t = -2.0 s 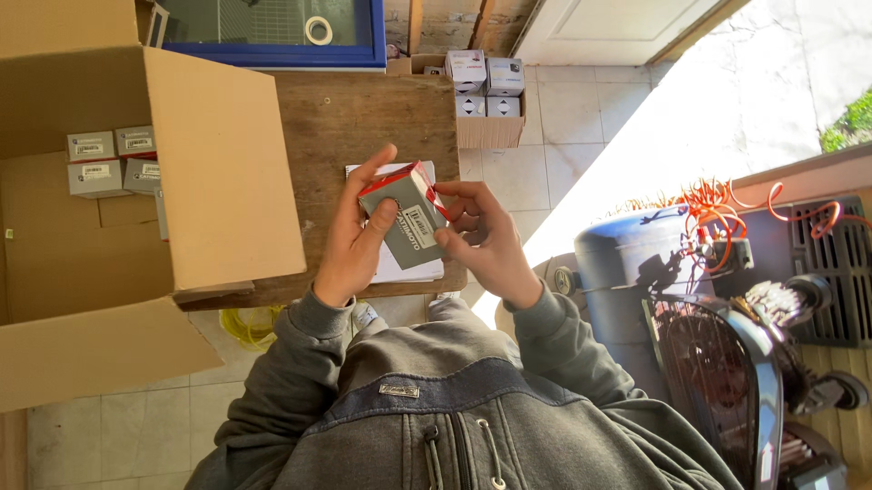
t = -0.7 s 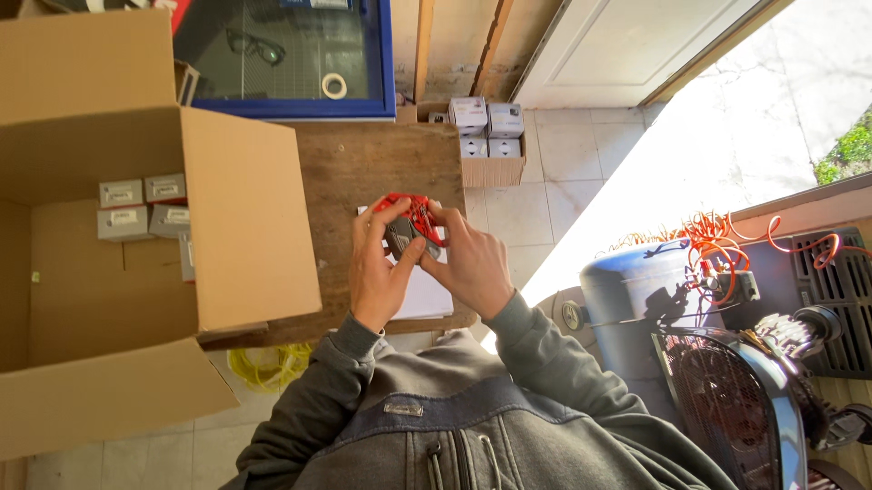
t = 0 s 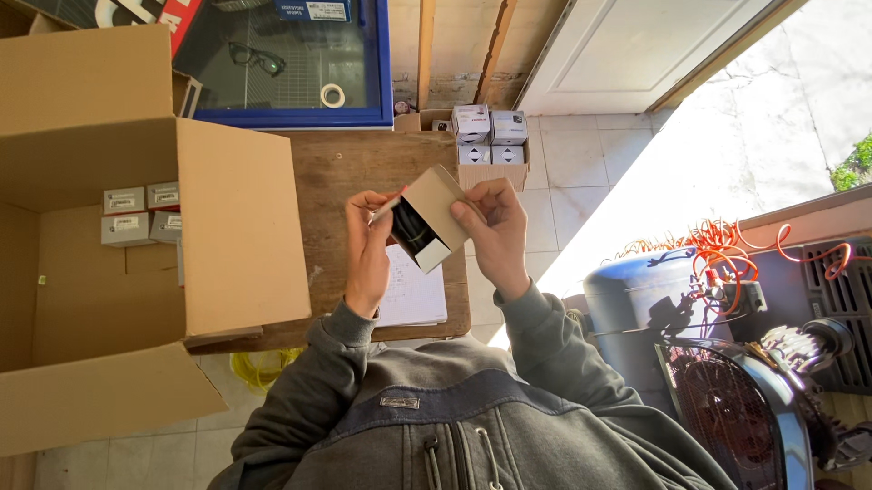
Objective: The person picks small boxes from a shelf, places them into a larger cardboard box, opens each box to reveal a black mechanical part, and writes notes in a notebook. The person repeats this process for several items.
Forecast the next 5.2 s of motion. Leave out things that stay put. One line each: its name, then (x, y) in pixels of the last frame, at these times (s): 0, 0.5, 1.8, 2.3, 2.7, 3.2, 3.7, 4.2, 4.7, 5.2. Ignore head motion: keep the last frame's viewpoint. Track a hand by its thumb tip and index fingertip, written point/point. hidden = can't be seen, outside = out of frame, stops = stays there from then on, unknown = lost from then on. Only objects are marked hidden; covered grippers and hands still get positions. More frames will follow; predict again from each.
small grey and red Catimoto box: (425, 222) (426, 203) (403, 242) (413, 233) (417, 215) (417, 215) (417, 215) hidden hidden hidden
black part with coiled cable: (413, 226) (423, 206) (451, 206) (452, 219) (452, 216) (432, 208) (438, 185) (431, 209) (431, 219) (427, 216)
left hand: (388, 210)/(385, 203) (391, 196)/(381, 197) (376, 227)/(373, 239) (393, 221)/(387, 241) (420, 242)/(408, 195) (389, 212)/(402, 207) (397, 209)/(399, 186) (412, 204)/(410, 185) (404, 214)/(402, 199) (402, 214)/(399, 196)
right hand: (453, 204)/(472, 198) (448, 227)/(470, 230) (468, 203)/(465, 208) (460, 229)/(469, 225) (456, 224)/(470, 207) (456, 206)/(454, 196) (467, 209)/(472, 180) (430, 252)/(458, 231) (446, 230)/(452, 242) (434, 239)/(456, 243)

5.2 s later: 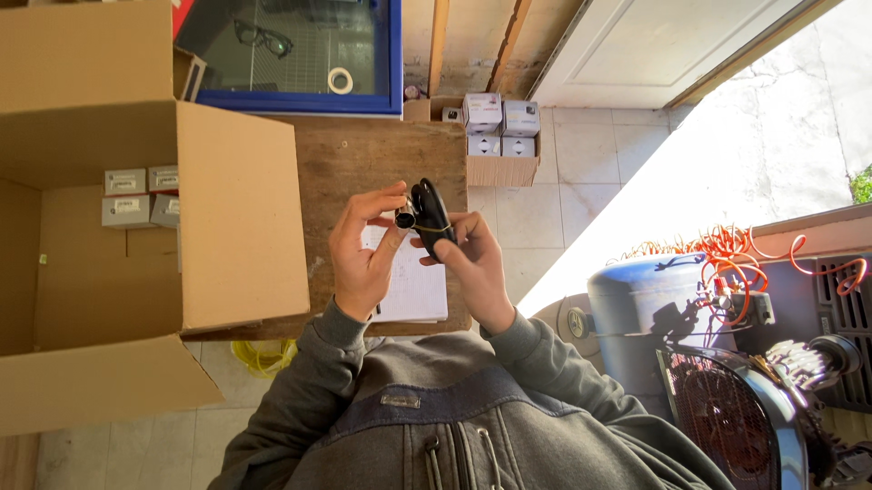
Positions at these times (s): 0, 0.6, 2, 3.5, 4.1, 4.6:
small grey and red Catimoto box: hidden hidden (425, 223) (425, 225) (427, 242) (429, 239)
black part with coiled cable: (431, 219) (409, 227) (474, 216) (420, 215) (422, 240) (424, 236)
left hand: (404, 218)/(402, 199) (383, 229)/(372, 183) (435, 248)/(410, 192) (425, 258)/(393, 201) (425, 271)/(405, 216) (426, 277)/(395, 212)
right hand: (437, 243)/(459, 247) (446, 237)/(470, 209) (482, 226)/(489, 207) (429, 242)/(448, 249) (428, 268)/(438, 240) (432, 258)/(453, 259)

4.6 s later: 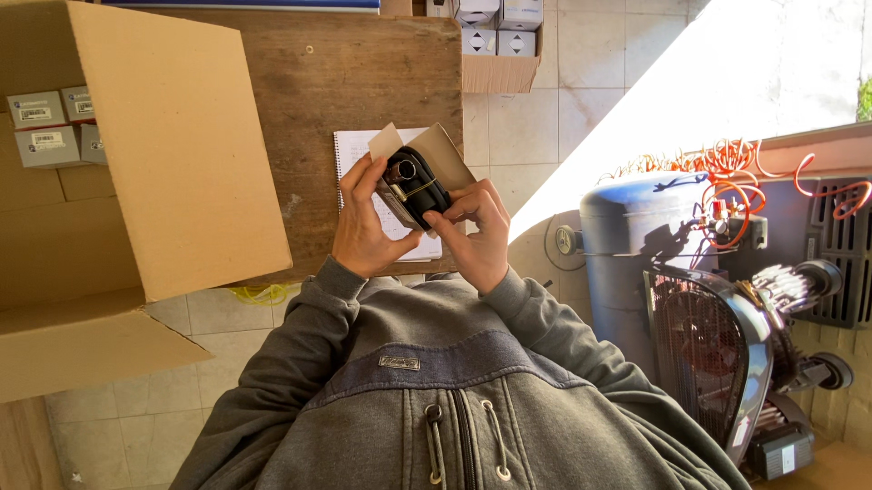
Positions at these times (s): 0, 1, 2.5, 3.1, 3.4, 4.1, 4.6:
small grey and red Catimoto box: (420, 181) (408, 188) (381, 164) (392, 164) (397, 173) (401, 181) (394, 186)
black part with coiled cable: (417, 186) (404, 190) (380, 175) (382, 169) (394, 184) (398, 180) hidden
left hand: (419, 228)/(380, 158) (414, 230)/(376, 169) (422, 218)/(313, 143) (428, 216)/(354, 157) (433, 216)/(383, 172) (432, 215)/(364, 156) (430, 216)/(353, 147)
right hand: (427, 213)/(451, 213) (416, 221)/(411, 166) (413, 222)/(406, 206) (403, 231)/(415, 194) (408, 224)/(407, 200) (419, 205)/(436, 164) (421, 199)/(429, 187)

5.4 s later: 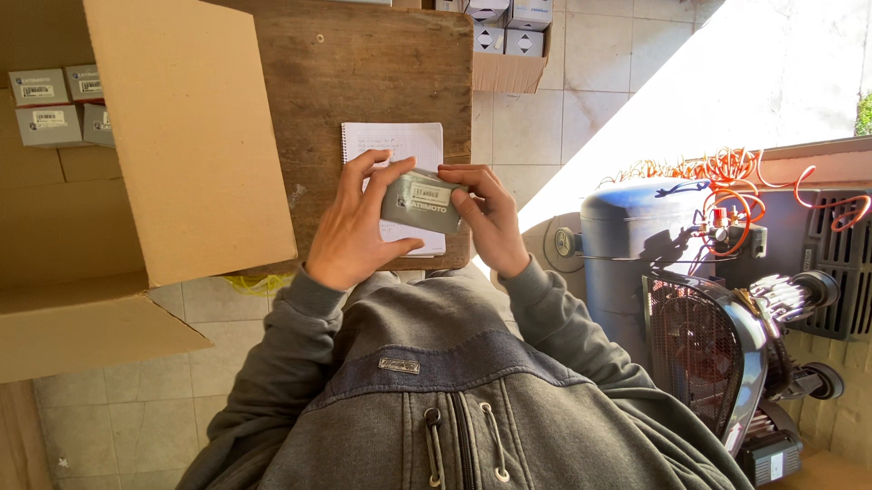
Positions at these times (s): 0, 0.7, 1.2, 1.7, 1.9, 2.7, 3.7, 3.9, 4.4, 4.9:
small grey and red Catimoto box: (422, 201) (430, 214) (420, 166) stops
black pen: hidden (362, 213) (363, 217) (406, 236) (420, 246) (424, 210) (411, 244) (404, 249) stops
left hand: (420, 244)/(412, 161) (389, 247)/(372, 220) (377, 240)/(359, 239) (406, 257)/(401, 267) (378, 235)/(375, 244) (355, 219)/(350, 218) stops
right hand: (458, 188)/(445, 174) (435, 232)/(441, 196) (430, 217)/(437, 188) (399, 244)/(396, 230) (409, 230)/(402, 238) (417, 207)/(420, 201) (402, 242)/(408, 241) (391, 246)/(397, 240) stops

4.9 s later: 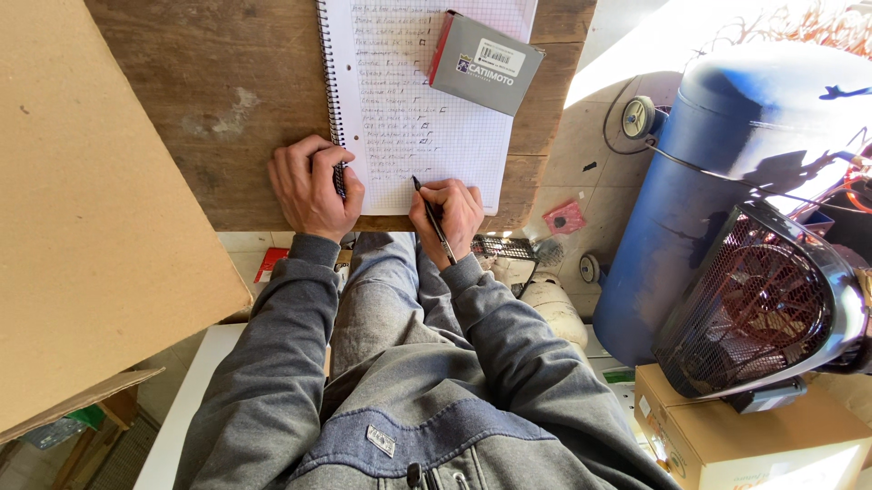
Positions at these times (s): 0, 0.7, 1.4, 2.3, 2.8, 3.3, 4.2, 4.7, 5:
small grey and red Catimoto box: (486, 64) (486, 64) (486, 64) (475, 81) (444, 227) outside outside outside outside
black pen: (433, 220) (434, 222) (454, 187) (372, 131) (372, 131) (372, 131) (372, 131) hidden hidden
left hand: (349, 167)/(349, 160) (350, 167)/(350, 160) (349, 166)/(350, 159) (349, 164)/(350, 154) (329, 220)/(387, 164) outside outside outside outside
right hand: (415, 190)/(424, 196) (417, 191)/(425, 197) (463, 180)/(458, 164) (484, 127)/(527, 78) (495, 286)/(500, 237) outside outside outside outside

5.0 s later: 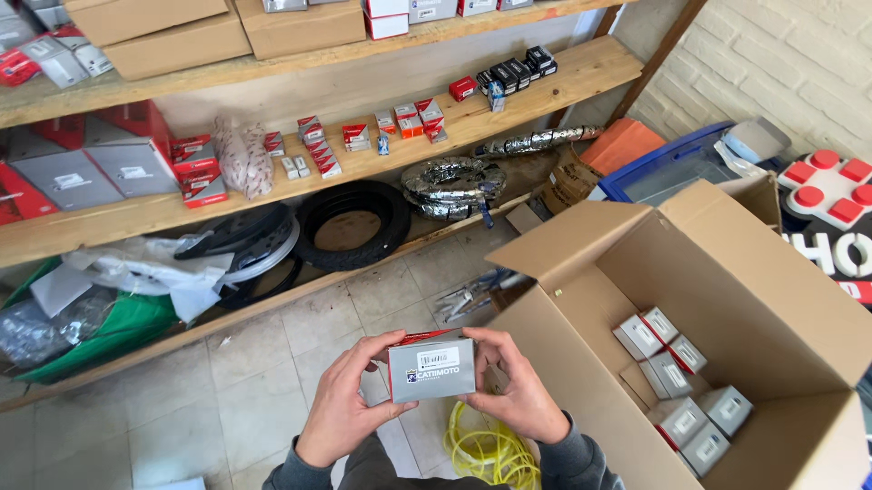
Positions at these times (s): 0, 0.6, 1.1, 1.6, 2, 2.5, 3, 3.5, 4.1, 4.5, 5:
small grey and red Catimoto box: (431, 366) (352, 200) (368, 102) (337, 77) (294, 29) (298, 46) (349, 32) (392, 34) (387, 10) (402, 35) (396, 2)
left hand: (417, 401)/(404, 334) (328, 195)/(334, 157) (356, 106)/(338, 68) (325, 72)/(303, 53) (275, 34)/outside (272, 45)/(256, 9) (322, 26)/(307, 0) (381, 31)/(364, 3) (383, 15)/outside (401, 30)/(374, 15) (384, 1)/outside
right hand: (458, 394)/(465, 333) (367, 228)/(381, 178) (392, 117)/(388, 79) (356, 90)/(356, 50) (316, 47)/outside (313, 61)/(336, 17) (370, 47)/(387, 11) (411, 55)/(421, 16) (407, 22)/outside (421, 46)/(429, 24) (413, 17)/outside

